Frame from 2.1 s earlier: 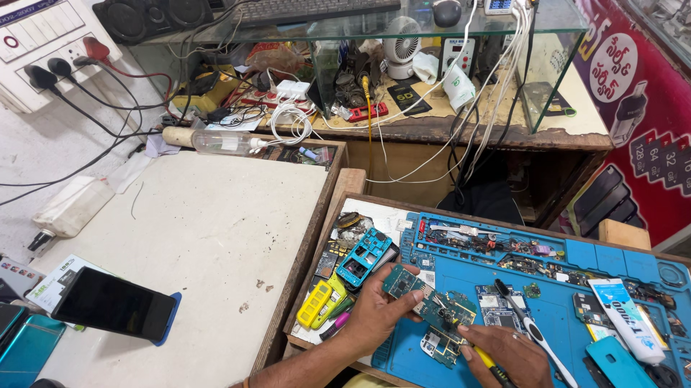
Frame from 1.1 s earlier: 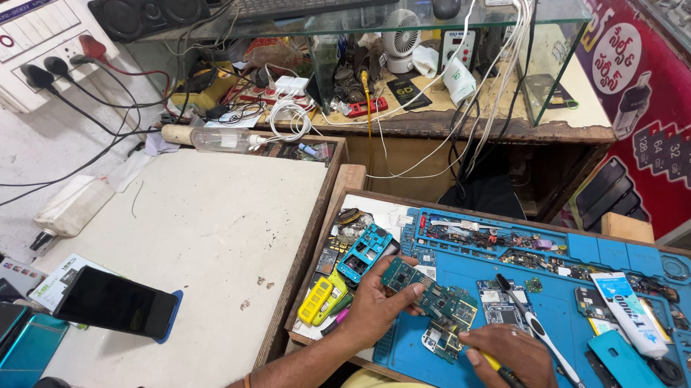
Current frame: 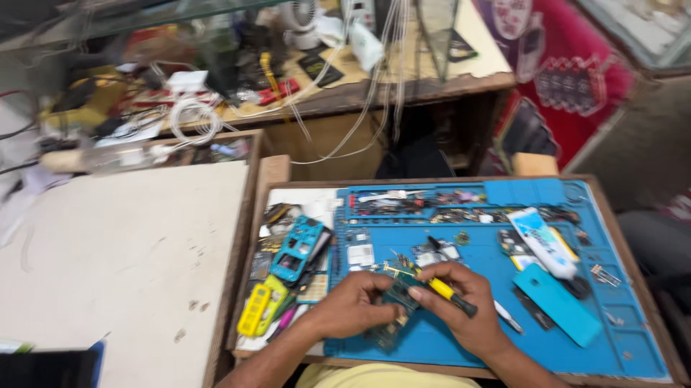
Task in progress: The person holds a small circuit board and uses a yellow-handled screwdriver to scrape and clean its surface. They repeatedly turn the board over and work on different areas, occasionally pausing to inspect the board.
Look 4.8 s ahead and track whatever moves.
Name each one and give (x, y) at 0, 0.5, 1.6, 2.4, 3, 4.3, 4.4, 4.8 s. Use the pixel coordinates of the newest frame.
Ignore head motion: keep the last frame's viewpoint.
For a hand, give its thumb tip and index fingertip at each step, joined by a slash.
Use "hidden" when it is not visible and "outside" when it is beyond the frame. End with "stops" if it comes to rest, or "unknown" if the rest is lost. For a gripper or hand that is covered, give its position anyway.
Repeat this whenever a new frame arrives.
dark green circuit board: (402, 295) (420, 245) (374, 255) (375, 260) (367, 250) (374, 257) (369, 253) (378, 260)
yellow-handled screwdriver: (441, 288) (477, 260) (432, 304) (434, 299) (433, 313) (453, 290) (463, 283) (458, 284)
left hand: (401, 313)/(404, 309) (404, 249)/(402, 238) (361, 256)/(363, 244) (362, 259)/(366, 249) (353, 252)/(355, 242) (359, 259)/(364, 248) (353, 254)/(359, 244) (364, 260)/(369, 250)
right hand: (418, 294)/(421, 279) (452, 258)/(459, 244) (418, 296)/(412, 282) (420, 295)/(414, 277) (415, 304)/(409, 292) (434, 285)/(428, 273) (445, 277)/(439, 267) (439, 279)/(435, 266)

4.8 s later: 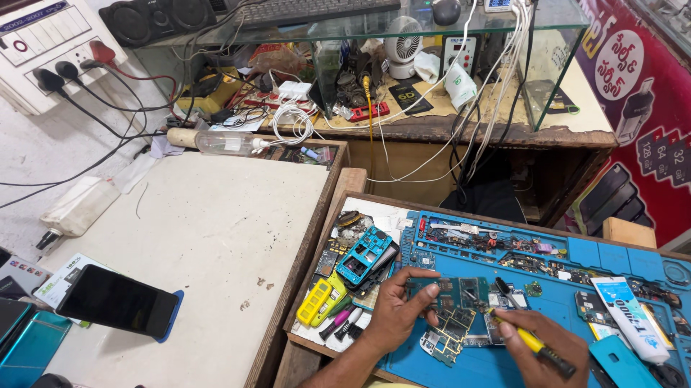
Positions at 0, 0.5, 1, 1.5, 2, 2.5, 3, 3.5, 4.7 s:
dark green circuit board: (448, 292) (455, 309) (452, 319) (456, 311) (450, 310) (446, 306) (424, 298) (425, 295) (455, 342)
yellow-handled screwdriver: (529, 339) (520, 335) (504, 337) (513, 327) (503, 330) (497, 333) (498, 334) (514, 337) (518, 337)
left hand: (434, 289)/(439, 281) (437, 297)/(443, 292) (434, 293)/(440, 299) (438, 313)/(447, 292) (442, 323)/(446, 288) (441, 310)/(449, 288) (420, 282)/(448, 278) (415, 274)/(446, 264) (457, 334)/(463, 359)
right hand: (508, 329)/(505, 314) (493, 334)/(499, 307) (472, 357)/(483, 308) (481, 343)/(493, 302) (474, 345)/(484, 306) (472, 347)/(478, 309) (472, 345)/(476, 307) (498, 328)/(492, 307) (500, 334)/(499, 312)

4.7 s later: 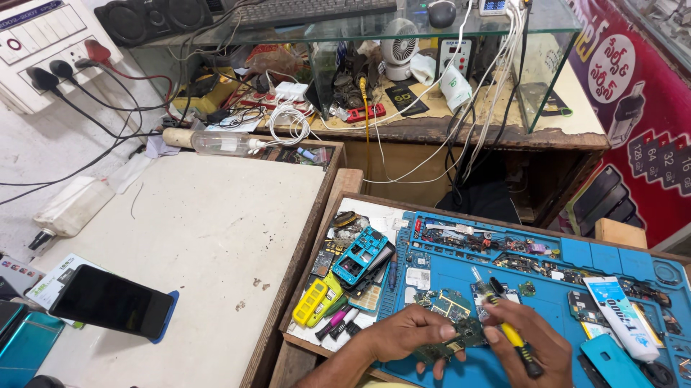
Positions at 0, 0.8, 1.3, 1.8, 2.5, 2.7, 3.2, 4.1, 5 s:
dark green circuit board: (448, 338) (429, 290) (429, 287) (429, 285) (426, 286) (424, 285) (425, 287) (433, 297) (438, 300)
yellow-handled screwdriver: (510, 332) (507, 326) (493, 339) (491, 341) (486, 342) stops
left hand: (450, 331)/(456, 355) (431, 288)/(435, 288) (428, 292)/(431, 283) (429, 289)/(433, 281) (429, 291)/(426, 277) (426, 287)/(424, 272) (427, 289)/(426, 275) (429, 294)/(425, 265) (426, 294)/(423, 260)
right hand: (492, 330)/(492, 308) (493, 319)/(491, 300) (474, 335)/(478, 307) (474, 333)/(473, 307) (472, 336)/(470, 312) stops

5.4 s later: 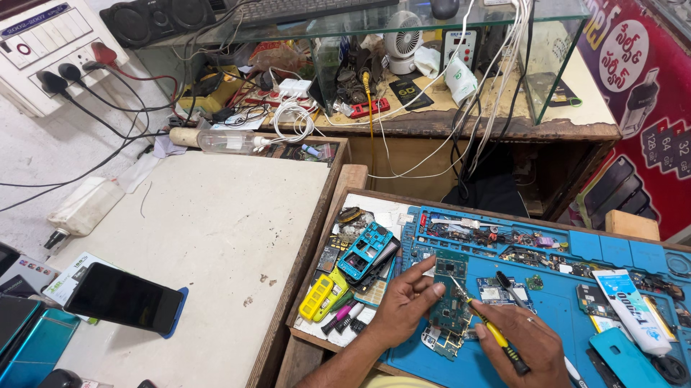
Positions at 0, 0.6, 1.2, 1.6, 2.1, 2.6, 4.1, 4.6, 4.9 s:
dark green circuit board: (449, 293) (448, 291) (444, 284) (438, 275) (444, 284) (441, 286) (445, 297) (439, 288) (426, 272)
yellow-handled screwdriver: (493, 332) (492, 334) (493, 329) (496, 328) (493, 329) (497, 330) (519, 314) (502, 330) (511, 345)
left hand: (439, 288)/(439, 257) (440, 291)/(441, 258) (441, 289)/(444, 272) (436, 282)/(434, 267) (438, 289)/(438, 276) (439, 290)/(439, 278) (451, 317)/(447, 277) (449, 308)/(442, 271) (438, 288)/(428, 258)
right hand: (481, 329)/(478, 301) (478, 331)/(475, 305) (479, 328)/(478, 299) (481, 324)/(482, 299) (478, 327)/(478, 299) (482, 325)/(482, 298) (505, 314)/(508, 282) (487, 327)/(485, 299) (491, 332)/(483, 315)

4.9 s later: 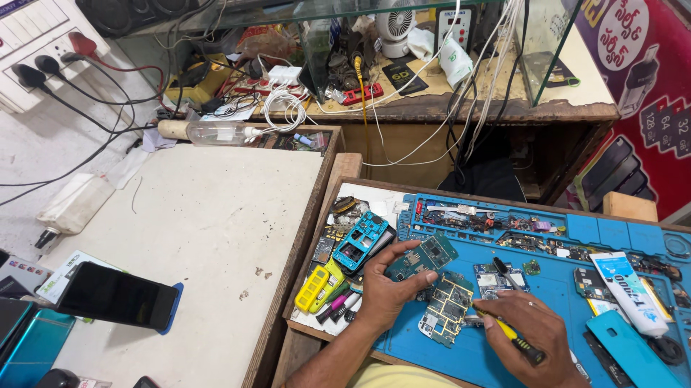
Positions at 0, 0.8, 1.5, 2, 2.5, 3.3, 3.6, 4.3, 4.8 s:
dark green circuit board: (421, 260) (425, 260) (429, 263) (437, 273) (435, 272) (429, 261) (433, 260) (437, 269) (440, 271)
yellow-handled screwdriver: (506, 330) (480, 322) (499, 317) (486, 316) (492, 319) stops
left hand: (433, 276)/(423, 246) (431, 274)/(425, 247) (433, 276)/(430, 251) (440, 283)/(440, 259) (438, 282)/(438, 261) (433, 271)/(429, 249) (432, 270)/(429, 244) (435, 277)/(433, 248) (438, 281)/(437, 250)
right hand: (486, 318)/(478, 302) (467, 320)/(464, 293) (485, 310)/(483, 288) (472, 315)/(469, 288) (478, 315)/(475, 292) (483, 312)/(478, 287) stops

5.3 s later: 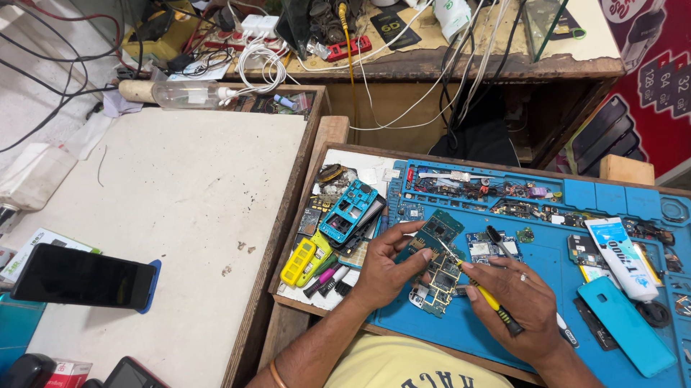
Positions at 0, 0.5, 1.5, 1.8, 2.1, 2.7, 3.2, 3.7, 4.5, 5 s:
yellow-handled screwdriver: (487, 295) (494, 292) (479, 298) (480, 294) (507, 285) (486, 292) (485, 277) (488, 287) (485, 293) (484, 295)
left hand: (428, 254)/(430, 226) (430, 261)/(424, 230) (420, 244)/(423, 233) (428, 254)/(428, 245) (426, 255)/(427, 245) (425, 252)/(410, 220) (430, 260)/(413, 207) (430, 261)/(416, 223) stops
right hand: (470, 290)/(468, 268) (478, 285)/(474, 266) (465, 292)/(461, 271) (465, 294)/(460, 271) (490, 282)/(484, 259) (470, 286)/(469, 264) (472, 280)/(471, 252) (473, 284)/(471, 260) (469, 292)/(463, 268) (468, 295)/(462, 272)

